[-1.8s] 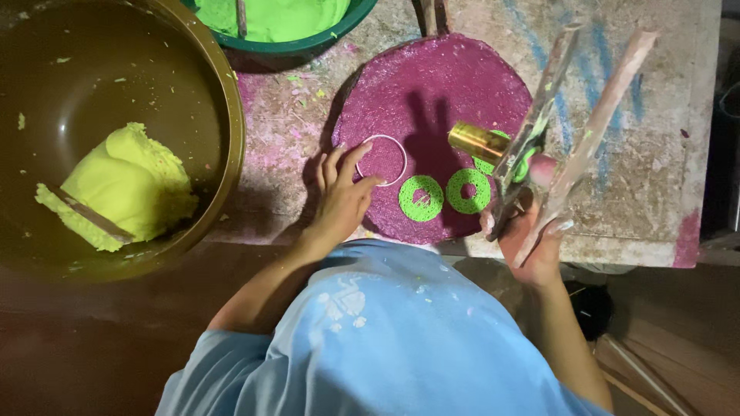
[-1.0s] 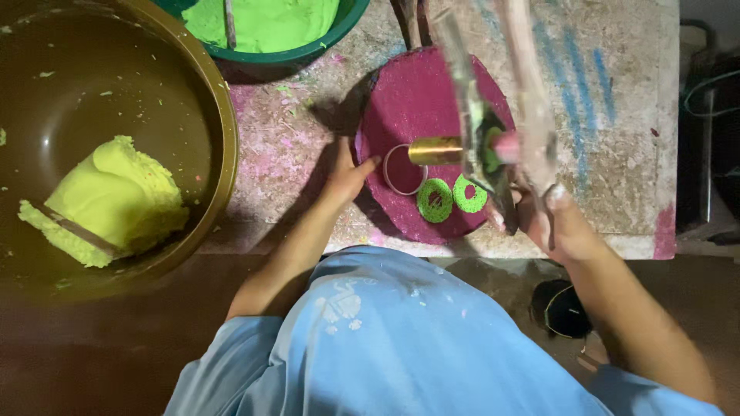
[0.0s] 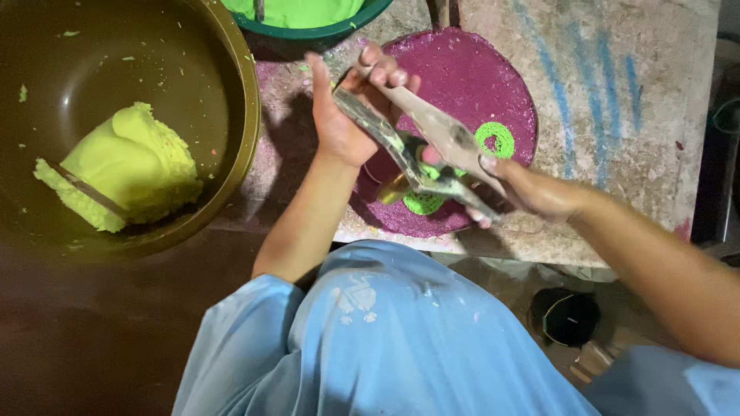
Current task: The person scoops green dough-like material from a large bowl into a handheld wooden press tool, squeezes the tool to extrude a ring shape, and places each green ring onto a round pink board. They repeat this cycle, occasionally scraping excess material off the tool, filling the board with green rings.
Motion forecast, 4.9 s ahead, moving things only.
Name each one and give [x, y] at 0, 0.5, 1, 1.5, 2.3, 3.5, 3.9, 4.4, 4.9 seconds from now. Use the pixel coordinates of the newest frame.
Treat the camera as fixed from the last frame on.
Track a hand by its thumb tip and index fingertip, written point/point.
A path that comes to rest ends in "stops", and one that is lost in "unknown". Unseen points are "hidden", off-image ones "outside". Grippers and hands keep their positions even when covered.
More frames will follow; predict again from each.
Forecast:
wooden dough press with brass nozzle: [430, 156] [410, 143] [401, 130] [493, 139] [566, 169] [409, 117] [425, 121] [422, 134] [523, 137]
thin white ring mold: [436, 157] [436, 157] [436, 157] [436, 157] [436, 157] [436, 157] [436, 157] [411, 147] [401, 143]
left hand: [311, 54]/[371, 60] [306, 75]/[330, 89] [288, 47]/[317, 72] [393, 161]/[383, 107] [360, 136]/[349, 86] [312, 36]/[330, 61] [342, 52]/[350, 75] [342, 65]/[348, 84] [402, 175]/[399, 103]
right hand: [484, 164]/[467, 197] [445, 153]/[454, 187] [428, 147]/[429, 147] [535, 161]/[511, 196] [591, 218]/[528, 197] [447, 133]/[448, 146] [454, 134]/[472, 145] [452, 148]/[463, 153] [527, 177]/[517, 179]

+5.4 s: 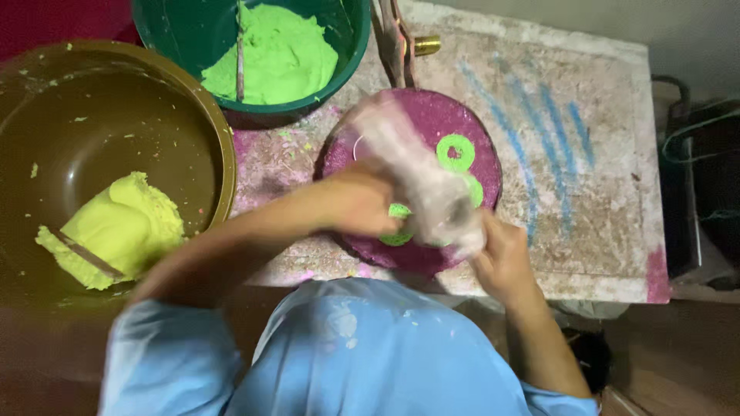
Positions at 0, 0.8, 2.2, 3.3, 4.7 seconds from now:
wooden dough press with brass nozzle: [437, 202] [82, 185] outside [170, 27] [181, 52]
thin wooden spatula: [240, 60] [240, 60] [235, 52] outside [188, 27]
left hand: [403, 224]/[396, 198] [119, 230]/[145, 199] outside [202, 45]/[184, 6] [204, 75]/[200, 39]
right hand: [466, 256]/[474, 241] [314, 245]/[331, 217] [259, 64]/[264, 68] [268, 36]/[262, 17] [251, 45]/[250, 38]

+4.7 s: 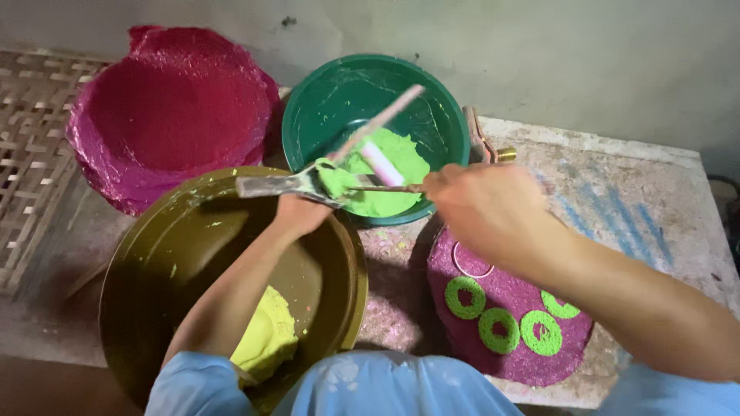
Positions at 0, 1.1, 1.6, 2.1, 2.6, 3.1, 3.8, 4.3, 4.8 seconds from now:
wooden dough press with brass nozzle: [330, 180] [334, 156] [347, 161] [272, 125] [447, 312] [535, 399] [593, 317] [633, 327] [546, 330]
thin wooden spatula: [391, 188] [396, 187] [409, 174] [417, 179] [393, 209] stops
left hand: [345, 198]/[345, 170] [350, 167]/[336, 127] [355, 164]/[325, 110] [307, 125]/[279, 107] [448, 333]/[450, 296] outside/[521, 387] [470, 246]/[465, 230] [463, 337]/[444, 299] [462, 292]/[463, 263]
right hand: [442, 204]/[434, 194] [412, 218]/[399, 196] [425, 195]/[415, 181] [427, 187]/[409, 181] [567, 302]/[549, 225] outside [602, 397]/[584, 361] [655, 404]/[597, 339] [613, 379]/[546, 363]

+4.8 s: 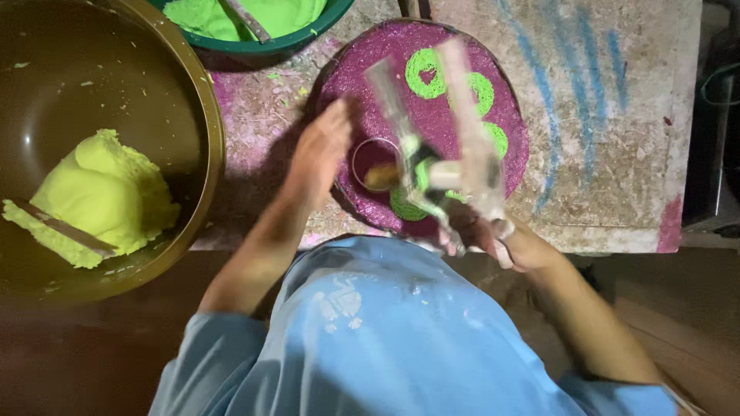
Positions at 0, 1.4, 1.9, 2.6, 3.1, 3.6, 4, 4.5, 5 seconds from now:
wooden dough press with brass nozzle: [445, 173] [403, 128] [468, 158] [574, 189] [485, 179] [455, 133] [465, 119] [488, 145] [585, 168]
thin white ring mold: [377, 164] [377, 164] [377, 164] [427, 146] stops
left hand: [340, 131]/[350, 95] [289, 37]/[311, 53] [366, 109]/[376, 80] [417, 177]/[438, 99] [392, 77]/[467, 63] [341, 46]/[368, 74] [362, 24]/[382, 55] [391, 72]/[434, 76] [424, 181]/[433, 110]
right hand: [497, 217]/[445, 208] [432, 163]/[431, 168] [515, 190]/[494, 206] [609, 243]/[539, 217] [530, 198]/[491, 223] [485, 156]/[488, 190] [493, 142]/[495, 141] [532, 164]/[522, 181] [611, 214]/[559, 194]

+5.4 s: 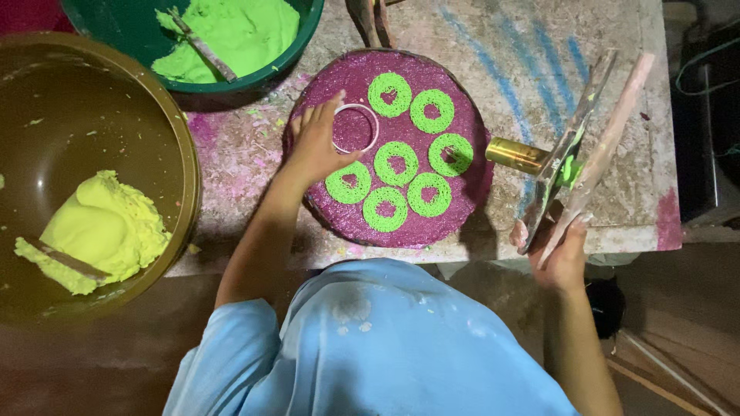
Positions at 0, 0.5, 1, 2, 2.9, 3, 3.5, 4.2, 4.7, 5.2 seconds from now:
wooden dough press with brass nozzle: [567, 168] [534, 158] [503, 154] [380, 119] [481, 102] [483, 116] [506, 158] [523, 158] [508, 151] [299, 266]
thin white ring mold: [354, 128] [351, 157] [362, 151] [359, 153] [363, 152] [363, 151] [363, 153] [339, 144] [329, 182] [326, 176]
left hand: [359, 157]/[340, 92] [339, 187]/[310, 136] [357, 180]/[333, 121] [298, 65]/[309, 86] [382, 173]/[383, 157] [385, 177]/[385, 163] [362, 175]/[375, 162] [356, 166]/[316, 111] [339, 210]/[312, 149] [331, 275]/[328, 243]
right hand: [589, 215]/[536, 206] [556, 200]/[513, 191] [527, 196]/[492, 191] [411, 130]/[430, 140] [514, 132]/[497, 163] [505, 154]/[487, 180] [530, 197]/[494, 207] [542, 194]/[507, 204] [526, 189]/[500, 192] [355, 293]/[374, 244]

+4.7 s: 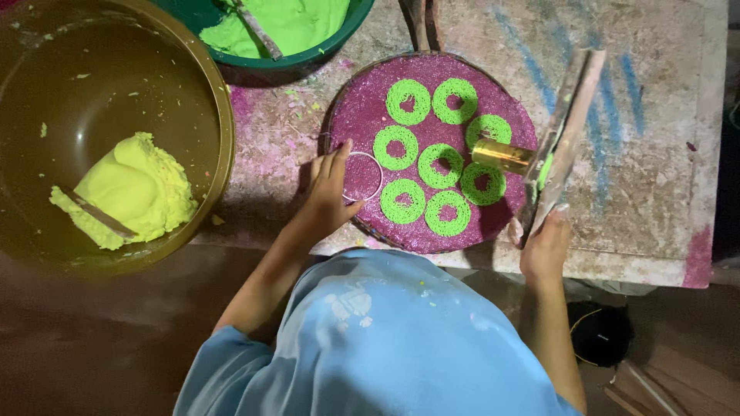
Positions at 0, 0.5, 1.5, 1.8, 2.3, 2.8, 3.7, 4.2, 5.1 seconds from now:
wooden dough press with brass nozzle: [547, 168] [327, 260] [124, 38] [130, 20] [46, 4] outside outside [164, 43] [199, 29]
thin wooden spatula: [257, 29] [257, 29] hidden hidden outside outside outside [238, 44] [283, 78]
left hand: [365, 205]/[347, 141] [357, 272]/[357, 239] [143, 80]/[182, 86] [151, 52]/[160, 50] [85, 32]/[87, 25] outside [164, 5]/outside [208, 57]/[193, 40] [229, 32]/outside
right hand: [560, 209]/[531, 208] [381, 295]/[406, 248] outside [243, 9]/outside outside [262, 4]/outside outside [304, 60]/[301, 46] [325, 104]/[314, 75]

